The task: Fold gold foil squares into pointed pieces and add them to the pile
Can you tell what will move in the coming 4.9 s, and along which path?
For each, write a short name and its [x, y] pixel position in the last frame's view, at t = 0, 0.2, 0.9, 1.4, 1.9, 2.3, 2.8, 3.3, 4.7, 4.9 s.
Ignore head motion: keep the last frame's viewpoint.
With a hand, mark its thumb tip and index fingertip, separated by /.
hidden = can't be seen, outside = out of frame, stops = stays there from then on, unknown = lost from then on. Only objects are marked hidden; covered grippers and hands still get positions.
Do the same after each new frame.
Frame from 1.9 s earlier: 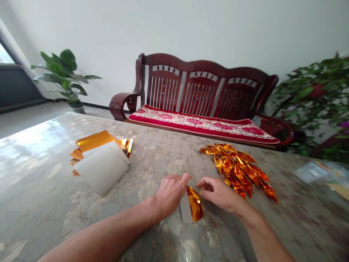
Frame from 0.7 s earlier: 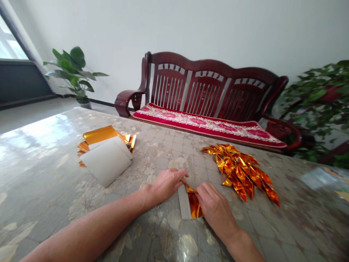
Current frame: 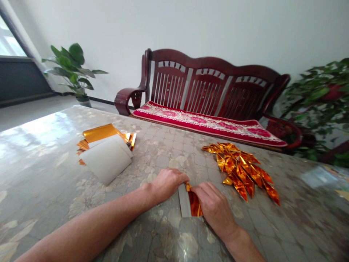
gold foil sheet with white backing: [190, 200] [189, 200] [190, 201] [192, 201] [192, 201] [192, 200] [184, 196] [182, 193] [182, 190] [181, 190]
left hand: [184, 182]/[187, 184] [183, 181]/[187, 185] [180, 186]/[186, 190] [184, 195]/[185, 193] [183, 196]/[185, 191] [184, 195]/[186, 191] [183, 189]/[190, 186] [168, 203]/[178, 197] [177, 192]/[172, 192] [177, 189]/[173, 183]
right hand: [197, 192]/[191, 192] [196, 192]/[190, 192] [194, 193]/[190, 193] [199, 193]/[190, 191] [202, 194]/[198, 200] [201, 189]/[192, 188] [201, 200]/[190, 197] [191, 196]/[188, 198] [192, 196]/[185, 197] [193, 197]/[184, 196]

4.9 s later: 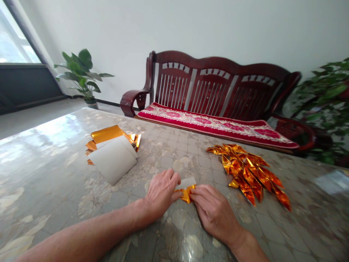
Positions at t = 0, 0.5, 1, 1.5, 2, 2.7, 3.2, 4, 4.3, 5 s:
gold foil sheet with white backing: [186, 191] [184, 190] [185, 189] [186, 192] [185, 193] [186, 197] [186, 198] [186, 199] [186, 199] [189, 193]
left hand: [182, 191]/[178, 185] [179, 211]/[179, 203] [184, 220]/[189, 196] [182, 205]/[186, 207] [179, 191]/[182, 175] [178, 188]/[177, 191] [179, 197]/[177, 197] [183, 196]/[176, 193] [182, 199]/[176, 193] [183, 192]/[183, 195]
right hand: [197, 199]/[188, 198] [198, 202]/[188, 201] [197, 203]/[184, 194] [196, 191]/[188, 179] [196, 191]/[188, 181] [195, 193]/[191, 194] [194, 193]/[189, 195] [193, 196]/[194, 196] [194, 197]/[197, 197] [199, 193]/[200, 201]

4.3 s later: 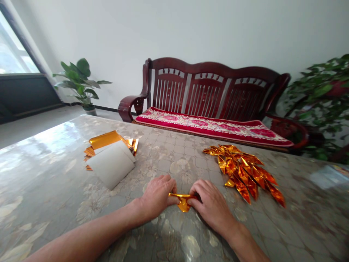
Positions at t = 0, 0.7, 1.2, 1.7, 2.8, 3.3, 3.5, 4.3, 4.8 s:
gold foil sheet with white backing: [183, 200] [185, 194] [183, 191] [176, 204] [184, 190] [184, 194] [183, 192] [182, 194] [185, 187]
left hand: [179, 200]/[173, 194] [179, 193]/[180, 196] [184, 187]/[180, 186] [183, 188]/[186, 180] [182, 191]/[178, 199] [183, 190]/[183, 195] [185, 196]/[185, 191] [184, 203]/[187, 190] [184, 192]/[188, 194]
right hand: [191, 198]/[193, 198] [195, 194]/[196, 201] [192, 202]/[188, 208] [189, 193]/[190, 182] [193, 185]/[192, 183] [192, 187]/[190, 182] [191, 187]/[191, 183] [189, 189]/[189, 184] [190, 187]/[188, 182]

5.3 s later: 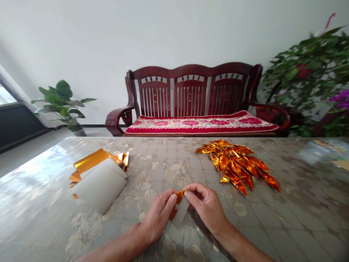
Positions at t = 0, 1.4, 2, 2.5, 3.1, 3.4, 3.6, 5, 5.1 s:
gold foil sheet with white backing: [179, 207] [172, 212] [171, 213] [174, 211] [174, 202] stops
left hand: [178, 193]/[179, 206] [179, 200]/[177, 193] [179, 208]/[174, 184] [169, 210]/[174, 201] [173, 207]/[181, 206] [172, 217]/[179, 201] [171, 220]/[178, 200] [162, 231]/[176, 226] [163, 233]/[176, 226]
right hand: [185, 191]/[183, 194] [192, 193]/[178, 192] [183, 207]/[171, 207] [183, 206]/[181, 212] [179, 216]/[178, 221] [179, 216]/[179, 220] [178, 214]/[179, 219] [178, 212]/[180, 215] [178, 213]/[180, 215]

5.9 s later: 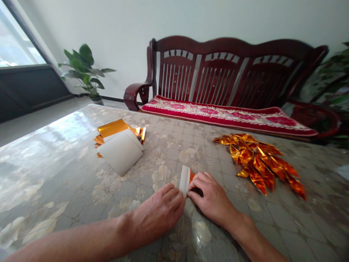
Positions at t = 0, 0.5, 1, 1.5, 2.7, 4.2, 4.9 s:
left hand: [180, 211]/[181, 208] [181, 212]/[182, 207] [180, 212]/[179, 210] [183, 212]/[180, 211] [180, 210]/[192, 207] [185, 198]/[189, 196] [179, 176]/[189, 170]
right hand: [191, 190]/[191, 192] [192, 190]/[189, 186] [193, 187]/[188, 181] [193, 188]/[188, 179] [194, 188]/[196, 185] [196, 179]/[191, 171] [194, 181]/[189, 180]

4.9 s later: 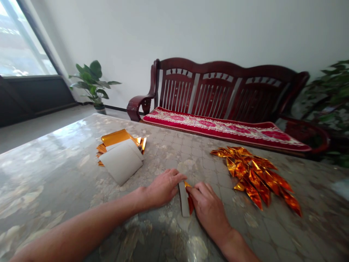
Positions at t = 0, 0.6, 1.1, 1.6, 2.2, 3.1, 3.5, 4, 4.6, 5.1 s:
gold foil sheet with white backing: [187, 199] [191, 199] [196, 198] [195, 194] [195, 196] [196, 194] [195, 193] [195, 191] [197, 189] [196, 192]
left hand: [176, 187]/[187, 181] [189, 190]/[187, 191] [187, 192]/[183, 192] [189, 192]/[183, 192] [189, 195]/[185, 195] [191, 192]/[190, 188] [187, 201]/[187, 200] [186, 198]/[187, 200] [187, 189]/[186, 192] [189, 186]/[187, 189]
right hand: [192, 193]/[186, 192] [195, 195]/[188, 196] [200, 206]/[193, 195] [203, 202]/[195, 193] [205, 204]/[195, 195] [206, 199]/[204, 196] [205, 202]/[203, 205] [206, 200]/[202, 204] [209, 194]/[205, 197] [206, 193]/[202, 184]

